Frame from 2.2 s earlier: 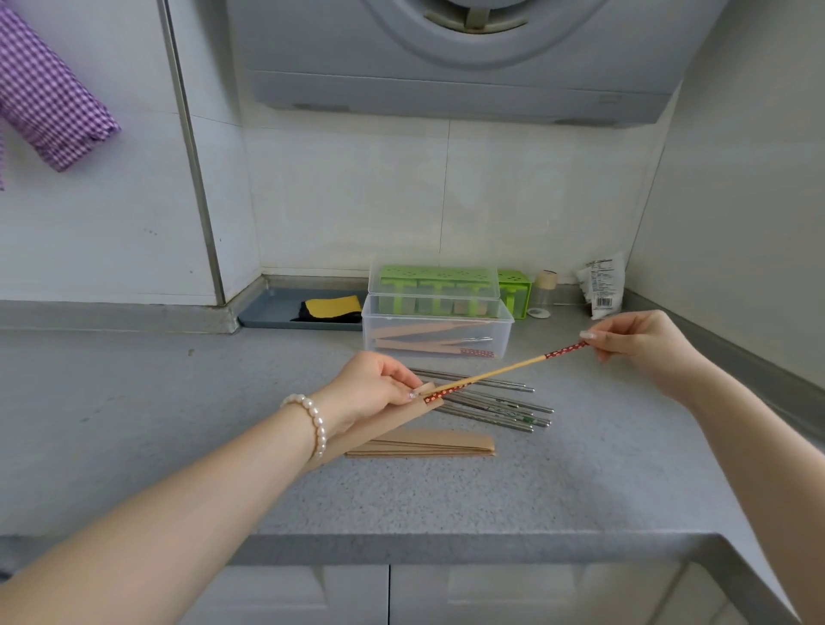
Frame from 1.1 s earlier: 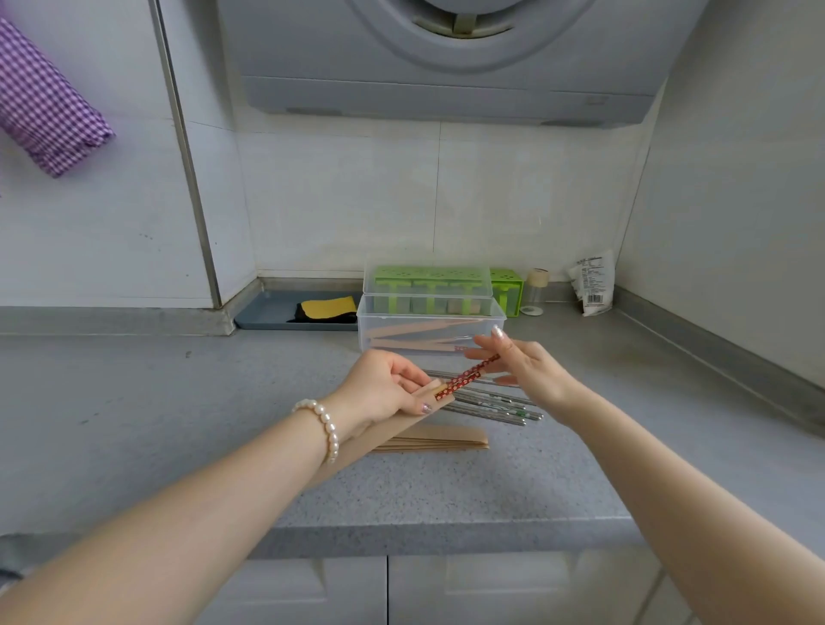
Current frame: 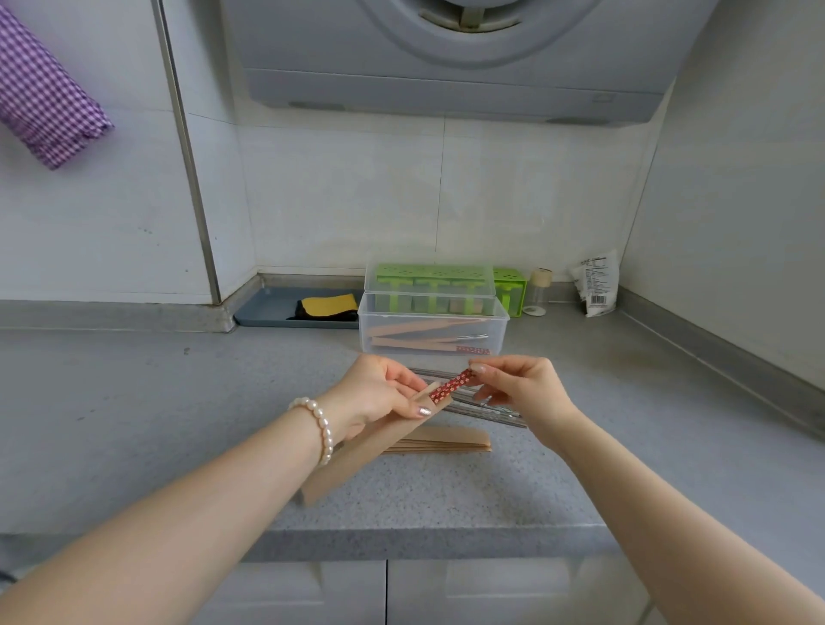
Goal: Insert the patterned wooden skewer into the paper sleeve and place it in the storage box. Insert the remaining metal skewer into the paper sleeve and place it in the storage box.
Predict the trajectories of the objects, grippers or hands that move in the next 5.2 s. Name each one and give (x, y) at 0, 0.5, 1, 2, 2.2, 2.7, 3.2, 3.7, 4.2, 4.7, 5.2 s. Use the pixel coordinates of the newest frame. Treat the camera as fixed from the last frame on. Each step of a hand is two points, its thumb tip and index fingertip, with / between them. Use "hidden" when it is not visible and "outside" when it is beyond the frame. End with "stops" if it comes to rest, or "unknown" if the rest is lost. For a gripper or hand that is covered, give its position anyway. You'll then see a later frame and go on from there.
wooden skewer with red patterned end: (442, 392) (532, 283) hidden hidden hidden hidden hidden hidden hidden hidden hidden
wooden skewer with red patterned end: (440, 396) (532, 287) hidden hidden hidden hidden hidden hidden hidden hidden hidden
brown paper sleeve: (371, 443) (478, 275) (425, 315) (403, 361) (403, 361) (403, 361) hidden hidden hidden hidden hidden
clear plastic storage box: (432, 322) (432, 322) (431, 319) (419, 345) stops
brown paper sleeve: (425, 437) (425, 437) (425, 437) (425, 437) (428, 435) (423, 425) (398, 403) (394, 414) (376, 433) (379, 453) (375, 447)
metal skewer: hidden hidden hidden hidden hidden hidden hidden (451, 387) (516, 366) (516, 356) (527, 344)
left hand: (424, 417)/(427, 393) (391, 318)/(390, 306) (402, 321)/(405, 305) (399, 359)/(398, 336) (436, 438)/(433, 409) (425, 441)/(427, 411) (412, 393)/(419, 398) (402, 411)/(413, 403) (412, 406)/(411, 423) (421, 408)/(431, 411) (419, 400)/(431, 406)
right hand: (476, 369)/(467, 367) (569, 286)/(571, 286) (484, 305)/(481, 324) (482, 336)/(484, 335) (490, 393)/(489, 392) (495, 421)/(499, 413) (499, 403)/(502, 403) (515, 399)/(512, 407) (559, 338)/(553, 347) (583, 320)/(569, 335) (601, 313)/(583, 327)

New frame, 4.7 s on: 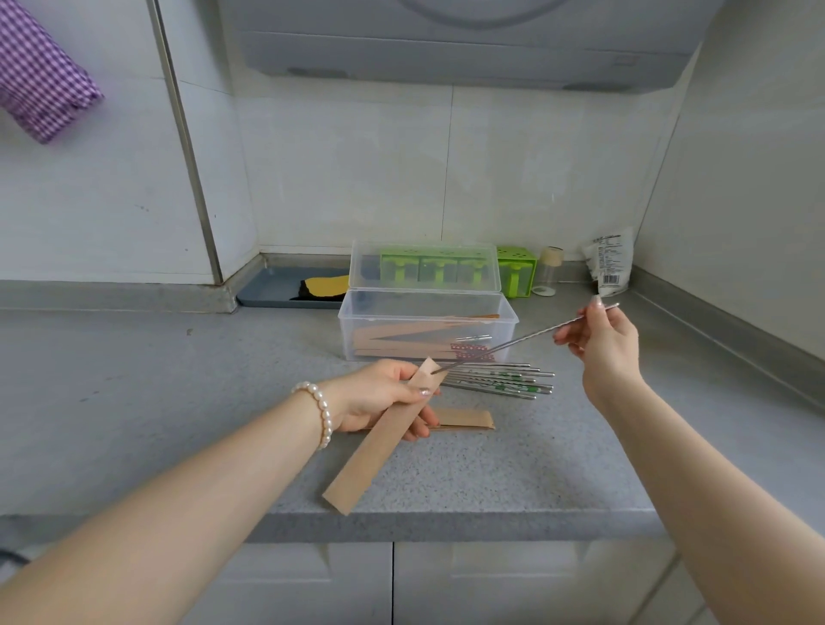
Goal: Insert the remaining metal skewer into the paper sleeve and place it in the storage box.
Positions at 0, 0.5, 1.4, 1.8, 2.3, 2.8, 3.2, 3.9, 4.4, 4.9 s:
brown paper sleeve: (384, 436) (380, 429) (385, 435) (384, 440) (374, 431) (360, 435) (358, 435) (362, 433) (379, 434) (366, 442)
metal skewer: (526, 338) (539, 325) (484, 365) (455, 387) (442, 374) (431, 380) (427, 382) (437, 380) (458, 391) (452, 396)
metal skewer: hidden hidden hidden hidden hidden hidden (463, 372) (493, 361) (469, 389) (456, 399)
left hand: (428, 390)/(438, 393) (425, 382)/(437, 389) (440, 383)/(450, 409) (445, 383)/(451, 413) (433, 373)/(439, 401) (416, 381)/(424, 406) (414, 385)/(421, 405) (422, 402)/(424, 402) (442, 411)/(447, 416) (443, 415)/(442, 420)
right hand: (598, 299)/(583, 315) (618, 292)/(599, 307) (527, 320)/(525, 338) (460, 366)/(465, 378) (517, 349)/(520, 357) (513, 380)/(514, 379) (525, 365)/(524, 369) (559, 348)/(556, 341) (522, 355)/(510, 347) (463, 320)/(423, 342)

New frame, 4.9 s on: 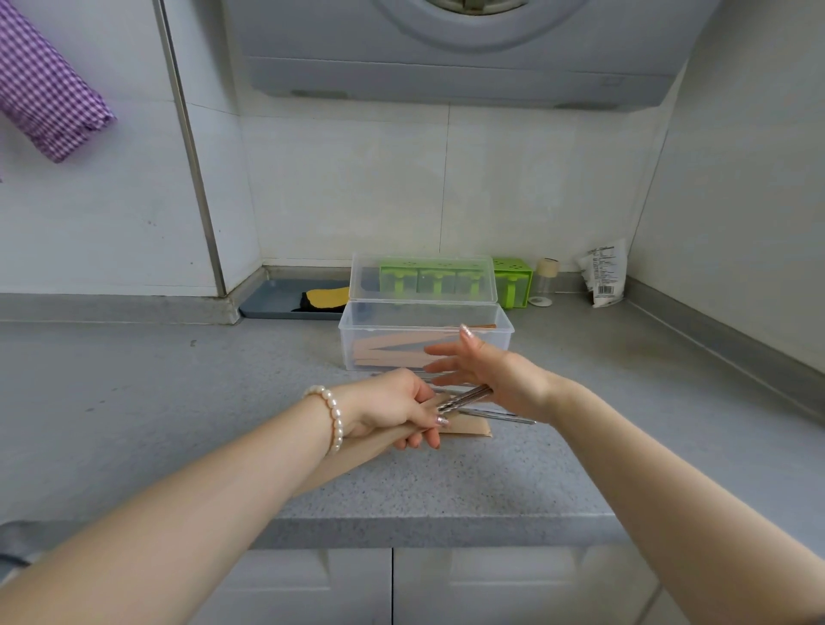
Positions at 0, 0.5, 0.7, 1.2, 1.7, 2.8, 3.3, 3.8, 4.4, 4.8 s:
brown paper sleeve: (366, 448) (368, 427) (372, 422) (401, 370) (427, 322) (406, 340) (406, 340) hidden hidden hidden
metal skewer: (449, 403) (446, 386) (449, 379) (460, 348) (486, 309) hidden hidden hidden hidden hidden
metal skewer: (452, 406) (450, 388) (453, 383) (461, 351) (488, 311) hidden hidden hidden hidden hidden
brown paper sleeve: (458, 424) (458, 424) (458, 424) (458, 424) (458, 424) (424, 417) (423, 409) (398, 380) (425, 408) (405, 409)
metal skewer: hidden hidden hidden hidden hidden hidden hidden (457, 373) (481, 332) (451, 311)
left hand: (441, 422)/(439, 427) (433, 393)/(436, 407) (437, 389)/(437, 398) (428, 332)/(428, 318) (380, 355)/(377, 345) (415, 435)/(411, 411) (408, 424)/(404, 403) (396, 380)/(407, 387) (417, 398)/(426, 413) (450, 410)/(442, 388)
right hand: (459, 330)/(420, 351) (476, 370)/(479, 379) (480, 366)/(477, 370) (491, 339)/(486, 341) (510, 302)/(517, 302) (487, 411)/(486, 408) (500, 403)/(498, 408) (514, 379)/(514, 386) (472, 361)/(474, 375) (436, 380)/(448, 386)

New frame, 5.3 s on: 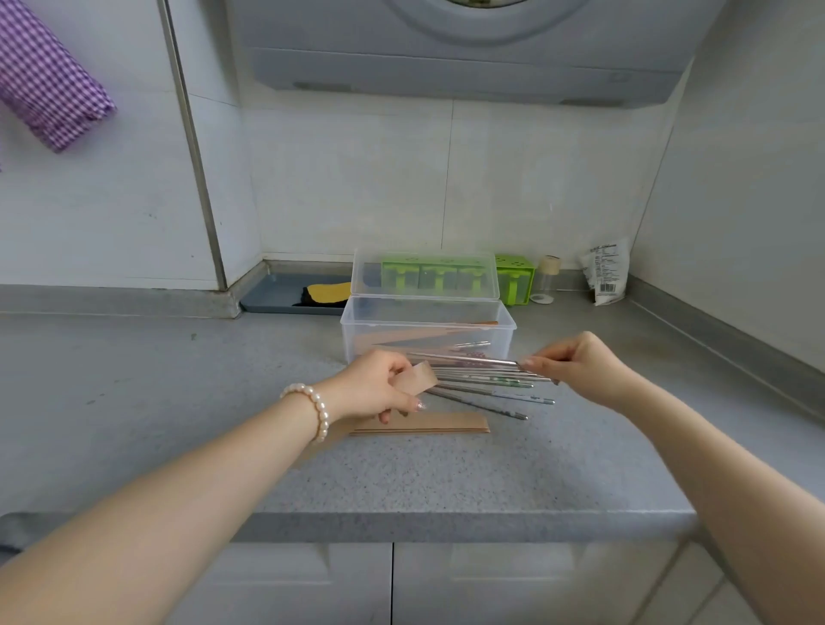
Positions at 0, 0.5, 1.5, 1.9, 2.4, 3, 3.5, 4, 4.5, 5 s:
brown paper sleeve: (367, 411) (362, 426) (370, 440) (374, 447) (383, 448) (374, 444) (352, 443) (346, 432) (351, 434) (354, 436)
metal skewer: (470, 361) (501, 363) (471, 394) (462, 405) (469, 405) (456, 403) (435, 399) (421, 400) (427, 404) (429, 407)
left hand: (425, 405)/(417, 389) (422, 386)/(424, 387) (436, 401)/(439, 428) (444, 405)/(444, 432) (455, 397)/(453, 431) (442, 395)/(442, 426) (421, 392)/(422, 419) (406, 404)/(402, 420) (413, 408)/(408, 420) (415, 411)/(413, 422)
right hand: (519, 362)/(518, 373) (537, 362)/(538, 358) (502, 372)/(508, 371) (501, 369)/(505, 363) (493, 342)/(478, 346) (503, 326)/(453, 349) (522, 324)/(510, 333) (538, 367)/(526, 360) (535, 368)/(523, 366) (518, 373)/(523, 373)

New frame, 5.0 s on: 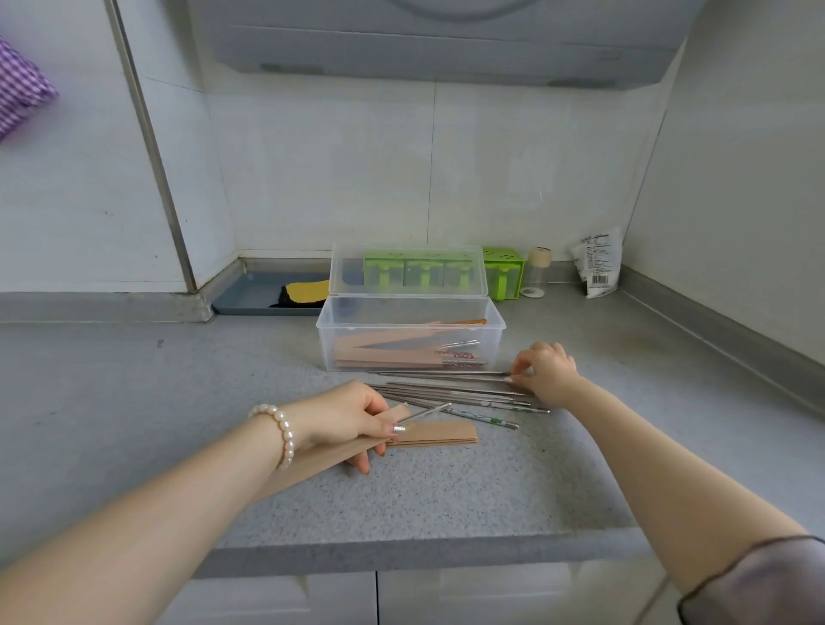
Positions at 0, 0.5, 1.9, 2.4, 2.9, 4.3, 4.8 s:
brown paper sleeve: (329, 455) (337, 451) (341, 455) (408, 298) (392, 327) (391, 354) hidden
metal skewer: (412, 417) (427, 405) (429, 395) (493, 288) (445, 306) hidden hidden
metal skewer: (445, 375) (482, 358) (434, 397) (495, 294) (448, 309) hidden hidden
brown paper sleeve: (423, 432) (423, 432) (423, 432) (423, 432) (423, 432) (406, 429) (385, 410)
metal skewer: hidden hidden hidden (440, 373) (440, 373) (447, 375) (493, 315)
left hand: (397, 423)/(395, 435) (409, 423)/(409, 427) (419, 417)/(421, 420) (379, 268)/(369, 264) (377, 395)/(376, 396) (403, 423)/(396, 415) (379, 404)/(392, 401)
right hand: (508, 374)/(514, 374) (584, 341)/(567, 346) (453, 355)/(434, 328) (519, 279)/(507, 280) (465, 289)/(465, 287) (507, 373)/(510, 376) (581, 307)/(573, 314)

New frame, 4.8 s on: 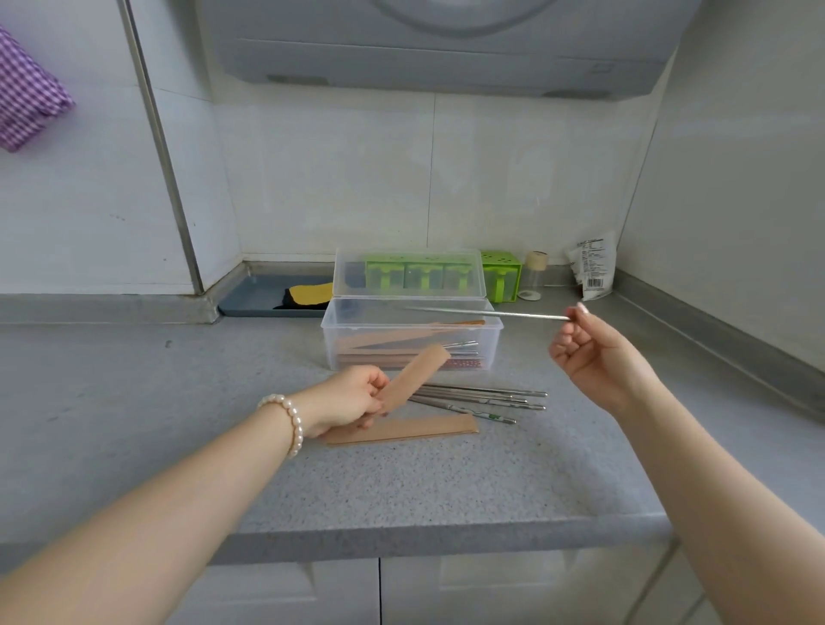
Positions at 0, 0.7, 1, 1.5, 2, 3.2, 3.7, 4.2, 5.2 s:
brown paper sleeve: (393, 393) (401, 414) (405, 429) (377, 445) (381, 455) (376, 459) (364, 452) (361, 454) (334, 435)
metal skewer: (490, 313) (498, 362) (475, 386) (524, 341) (530, 340) (506, 359) (445, 391) (433, 402) (416, 394)
left hand: (382, 400)/(394, 397) (414, 433)/(445, 396) (438, 394)/(444, 409) (425, 405)/(431, 414) (422, 405)/(436, 403) (429, 402)/(444, 424) (425, 399)/(436, 421) (418, 404)/(431, 426) (387, 399)/(394, 415)
right hand: (574, 307)/(566, 313) (569, 304)/(565, 327) (538, 310)/(532, 334) (600, 285)/(590, 307) (607, 278)/(594, 302) (560, 294)/(554, 314) (483, 338)/(484, 373) (453, 359)/(457, 404) (521, 389)/(526, 387)

